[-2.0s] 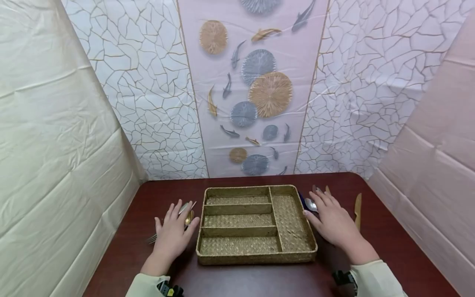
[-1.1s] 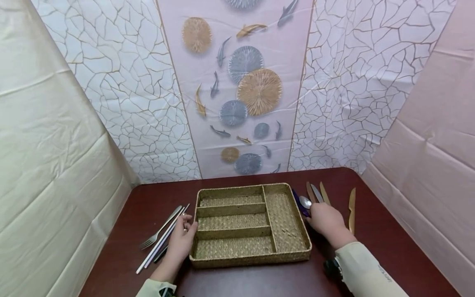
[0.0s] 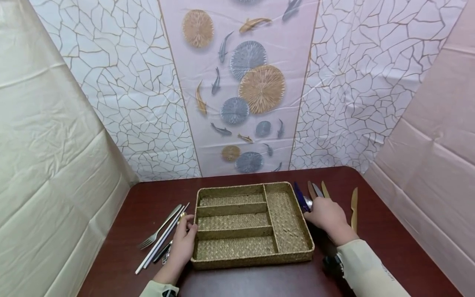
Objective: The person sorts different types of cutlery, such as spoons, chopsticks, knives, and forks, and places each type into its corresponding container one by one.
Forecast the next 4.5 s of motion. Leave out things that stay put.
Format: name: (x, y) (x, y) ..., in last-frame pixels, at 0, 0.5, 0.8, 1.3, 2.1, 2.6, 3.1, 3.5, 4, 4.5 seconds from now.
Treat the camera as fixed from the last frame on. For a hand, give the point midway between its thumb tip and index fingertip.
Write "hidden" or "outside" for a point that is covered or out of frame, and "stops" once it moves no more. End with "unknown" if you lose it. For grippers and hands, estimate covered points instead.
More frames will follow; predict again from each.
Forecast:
purple knife: (305, 209) (300, 206) (289, 214) (280, 219) (278, 222) stops
right hand: (314, 214) (309, 210) (297, 218) (287, 222) (284, 223) (283, 223) (284, 223) (296, 211) (317, 205) (324, 215)

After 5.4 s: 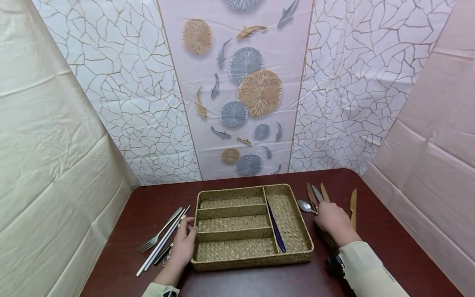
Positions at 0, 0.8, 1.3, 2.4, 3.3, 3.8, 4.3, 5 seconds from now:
gold fork: (324, 230) (313, 203) (287, 210) (236, 239) (236, 246) (236, 251) (236, 254) (237, 256)
right hand: (323, 217) (321, 207) (291, 208) (249, 237) (249, 240) (247, 245) (247, 250) (250, 249)

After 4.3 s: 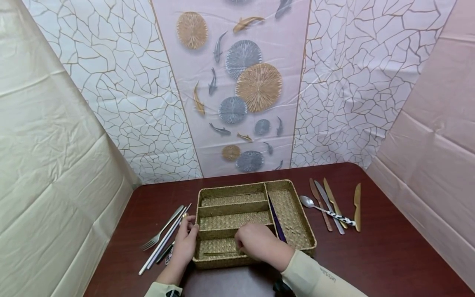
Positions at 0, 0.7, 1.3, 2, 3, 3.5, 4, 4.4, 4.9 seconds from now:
silver spoon with black-and-white handle: (328, 212) (328, 212) (328, 212) (328, 212) (328, 212) (334, 215) (337, 214) (340, 217) (337, 213)
right hand: (248, 248) (251, 247) (250, 248) (274, 215) (319, 206) (327, 210) stops

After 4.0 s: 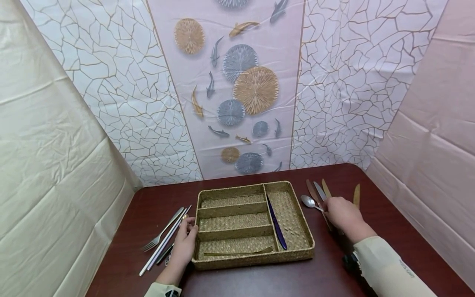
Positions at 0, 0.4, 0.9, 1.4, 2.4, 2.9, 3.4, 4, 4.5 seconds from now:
silver spoon with black-and-white handle: (322, 210) (323, 211) (321, 208) (300, 197) (235, 215) (231, 222) (232, 225) stops
right hand: (327, 212) (330, 211) (328, 210) (307, 198) (245, 214) (242, 219) stops

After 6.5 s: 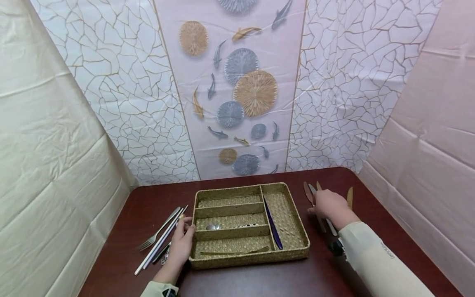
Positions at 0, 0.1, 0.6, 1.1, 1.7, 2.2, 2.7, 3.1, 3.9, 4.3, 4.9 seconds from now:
copper knife: (312, 199) (312, 199) (311, 201) (311, 201) (310, 204) (306, 203) (298, 204) (290, 205) (274, 213) (274, 217) (274, 217)
right hand: (315, 211) (316, 212) (319, 211) (321, 211) (317, 212) (313, 209) (308, 210) (301, 210) (284, 221) (284, 224) (282, 225)

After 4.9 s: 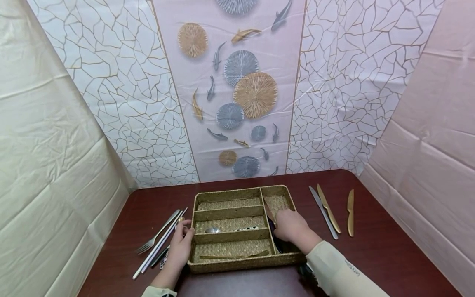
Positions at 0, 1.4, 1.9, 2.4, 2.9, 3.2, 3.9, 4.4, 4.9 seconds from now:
right hand: (282, 228) (284, 227) (284, 218) (305, 198) (328, 211) (333, 215) (332, 216) (335, 217) (336, 218)

